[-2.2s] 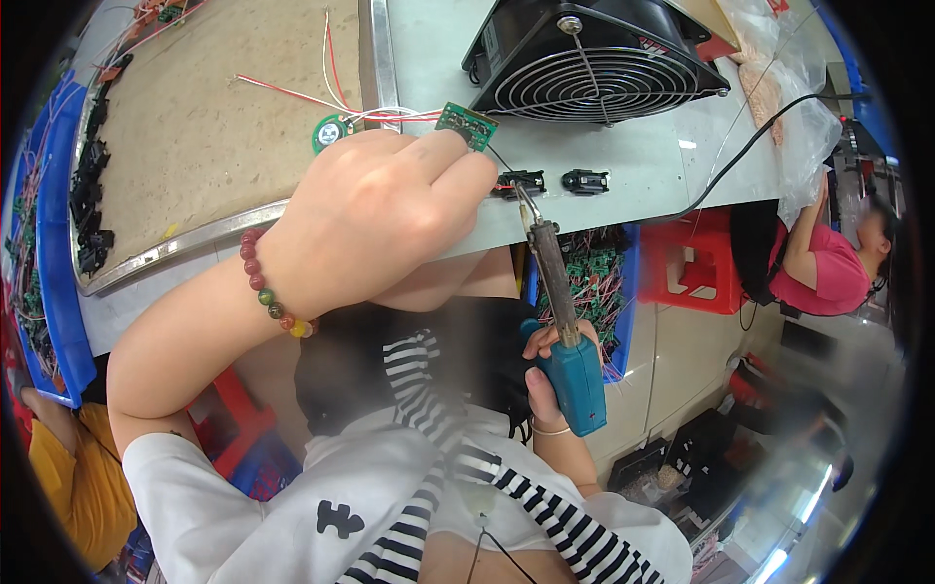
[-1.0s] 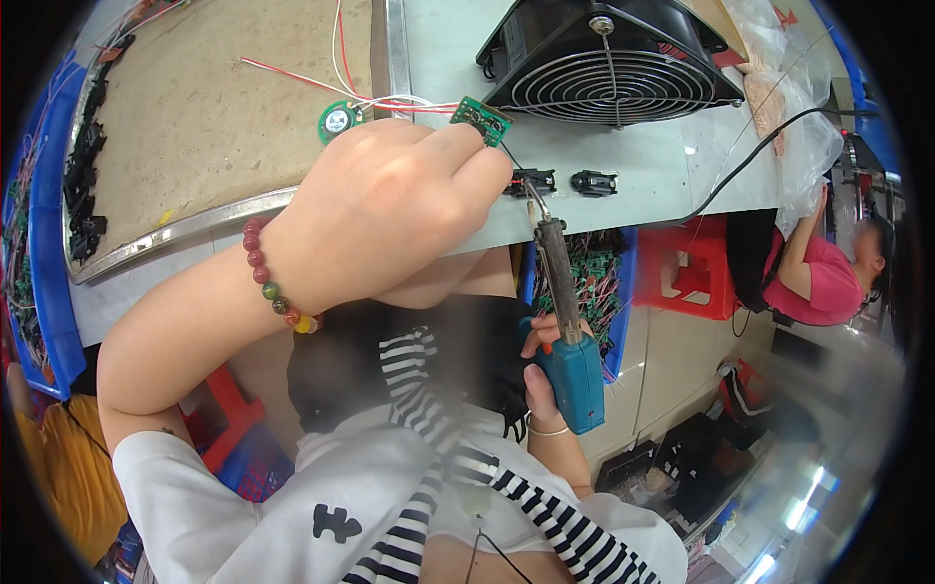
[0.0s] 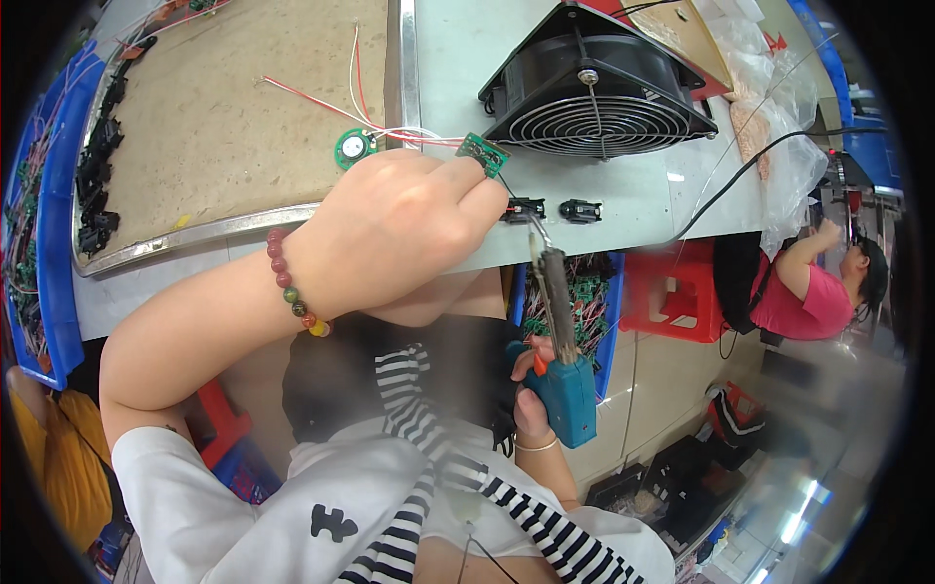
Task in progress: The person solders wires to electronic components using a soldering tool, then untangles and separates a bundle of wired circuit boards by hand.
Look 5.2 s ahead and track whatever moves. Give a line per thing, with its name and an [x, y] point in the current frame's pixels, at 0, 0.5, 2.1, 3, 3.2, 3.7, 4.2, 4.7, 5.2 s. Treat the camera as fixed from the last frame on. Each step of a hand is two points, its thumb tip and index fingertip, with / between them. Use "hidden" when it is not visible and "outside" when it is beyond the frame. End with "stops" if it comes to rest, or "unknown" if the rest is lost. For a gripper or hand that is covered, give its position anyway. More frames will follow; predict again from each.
teal soldering gun: [564, 378] [561, 378] [574, 375] [598, 372] [606, 364] [599, 343] [591, 353] [583, 365] [584, 369]
green circuit board with wires and speaker: [482, 153] [483, 155] [481, 155] [563, 170] outside [48, 143] hidden hidden hidden
small black plastic component: [524, 209] [524, 209] [524, 209] [489, 113] [466, 60] hidden hidden hidden hidden
small black plastic component: hidden hidden hidden hidden hidden hidden [126, 139] [237, 118] [246, 139]
left hand: [465, 212]/[478, 202] [463, 216]/[476, 203] [459, 215]/[470, 205] [522, 197]/[517, 152] [236, 42]/[243, 20] unknown
right hand: [522, 387]/[529, 348] [520, 388]/[530, 363] [527, 394]/[539, 350] [550, 385]/[572, 341] [568, 385]/[586, 337] [557, 375]/[575, 328] [549, 379]/[566, 329] [548, 385]/[561, 335] [556, 383]/[560, 346]

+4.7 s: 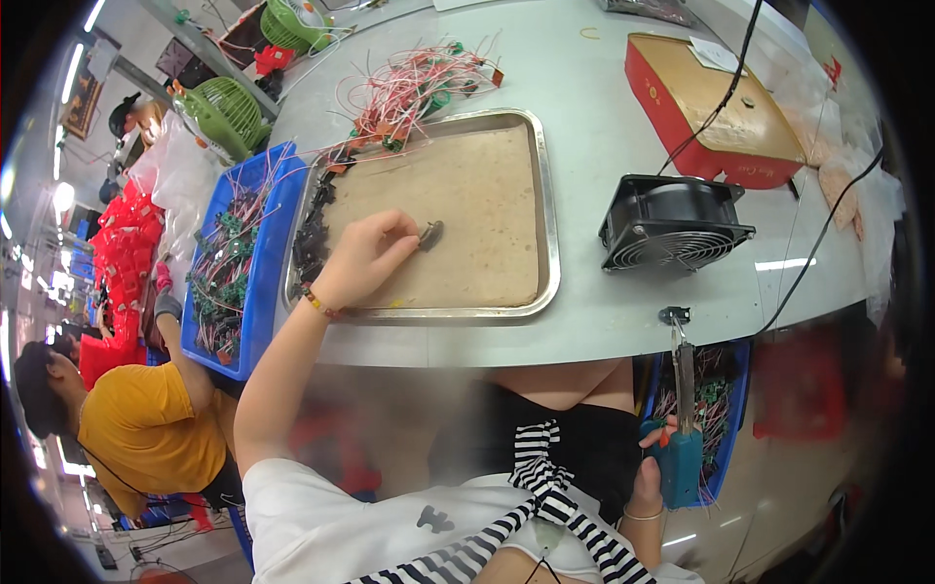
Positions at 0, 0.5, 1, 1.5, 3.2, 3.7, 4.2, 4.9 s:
small black plastic component: [430, 235] [441, 253] [436, 244] [420, 224] stops
tangled bundle of wired circuit boards: [409, 91] [409, 91] [409, 91] [409, 91] [425, 71] [438, 74] [441, 94] [437, 25]
left hand: [410, 241]/[409, 238] [427, 261]/[440, 242] [418, 256]/[419, 239] [417, 144]/[416, 112] [317, 1]/outside [393, 43]/[402, 48] [394, 28]/[403, 36] outside
right hand: [648, 462]/[670, 424] [653, 459]/[666, 432] [656, 457]/[663, 440] [658, 458]/[663, 442] stops

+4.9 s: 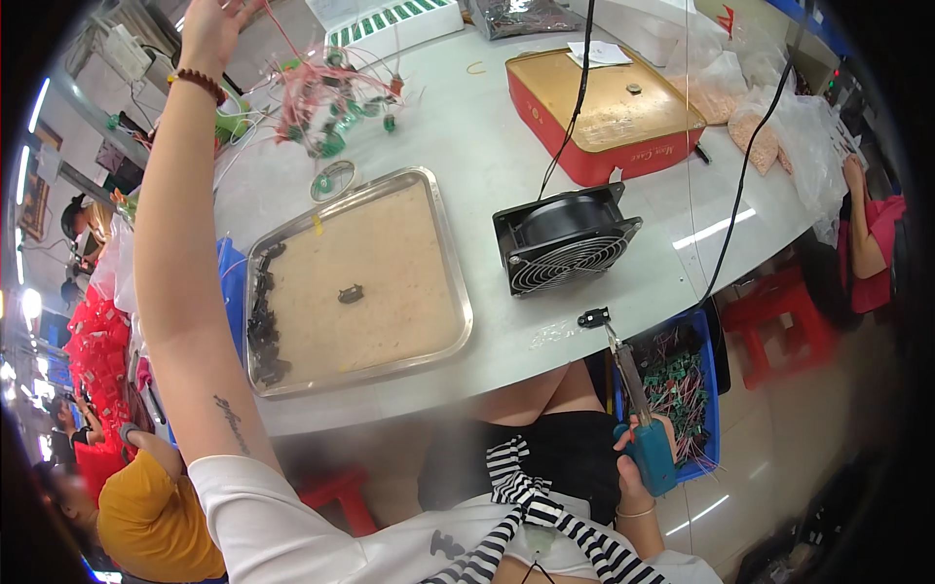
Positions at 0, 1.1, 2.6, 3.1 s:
teal soldering gun: [649, 435] [664, 428] [672, 423] [673, 421]
tangled bundle of wired circuit boards: [330, 102] [390, 116] [374, 108] [369, 134]
left hand: outside [370, 110]/[361, 110] [324, 71]/[342, 68] [329, 111]/[330, 106]
right hand: [625, 455]/[628, 438] [642, 446]/[642, 438] [649, 439]/[650, 434] [649, 438]/[654, 426]

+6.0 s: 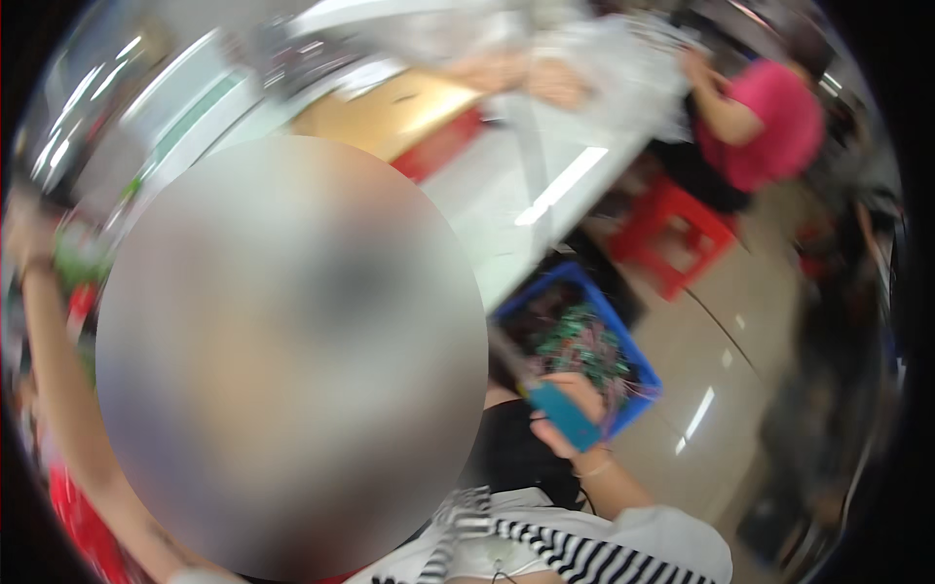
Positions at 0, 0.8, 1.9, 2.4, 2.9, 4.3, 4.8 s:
teal soldering gun: [555, 406] [564, 384] stops
green circuit board with wires and speaker: hidden [212, 408] [229, 398] [227, 387] stops
left hand: [34, 171]/[37, 177] [196, 390]/[202, 387] [171, 295]/[158, 286] [157, 283]/[153, 274] [160, 283]/[159, 276] stops
right hand: [530, 427]/[537, 395] [544, 411]/[547, 396] stops

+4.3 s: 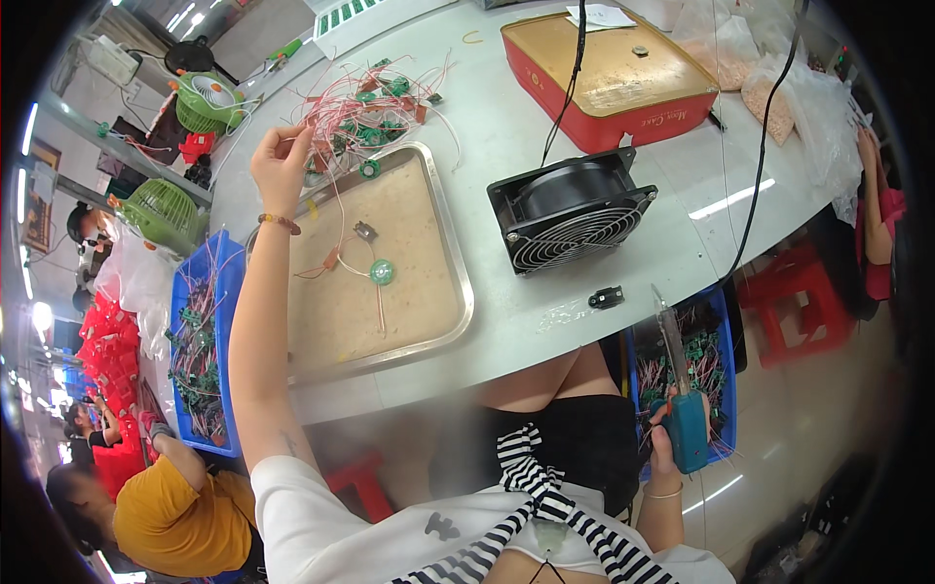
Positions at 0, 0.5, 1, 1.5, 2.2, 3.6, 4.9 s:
left hand: [306, 130]/[302, 131] [306, 132]/[303, 136] [312, 139]/[309, 142] [304, 139]/[306, 142] [304, 161]/[308, 156] [294, 155]/[291, 150] [294, 146]/[292, 138]

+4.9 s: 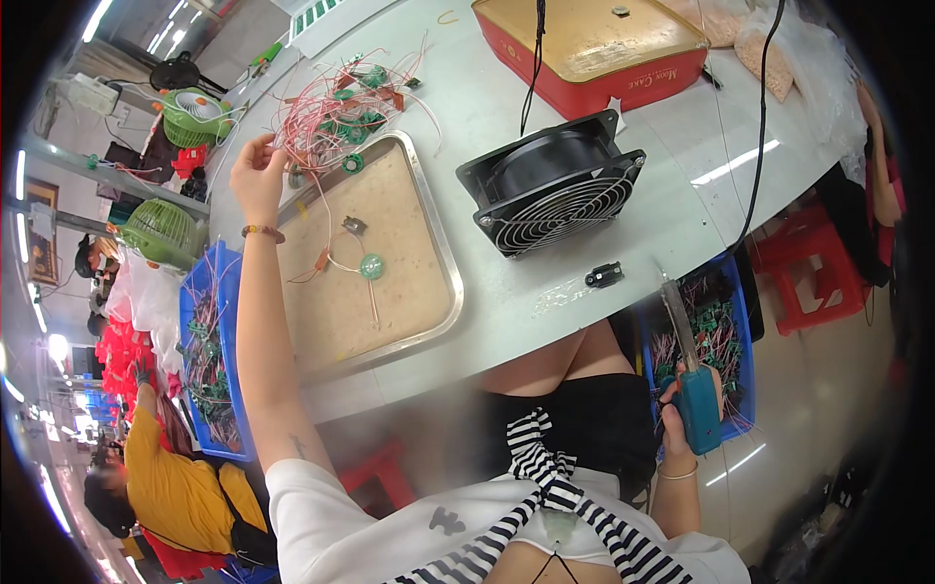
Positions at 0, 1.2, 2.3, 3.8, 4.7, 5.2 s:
teal soldering gun: [697, 387] [702, 381] [716, 374] [720, 395] stops
green circuit board with wires and speaker: [335, 260] [339, 291] [313, 290] [574, 363] [559, 349] [553, 337]
left hand: [279, 150]/[276, 143] [332, 294]/[321, 288] [269, 292]/[282, 292] [580, 374]/[582, 370] [591, 270]/[585, 266] [609, 309]/[617, 305]
right hand: [669, 403]/[672, 394] [671, 400]/[683, 371] [677, 402]/[695, 359] [676, 418]/[701, 368] [673, 416]/[689, 372] [673, 417]/[687, 373]

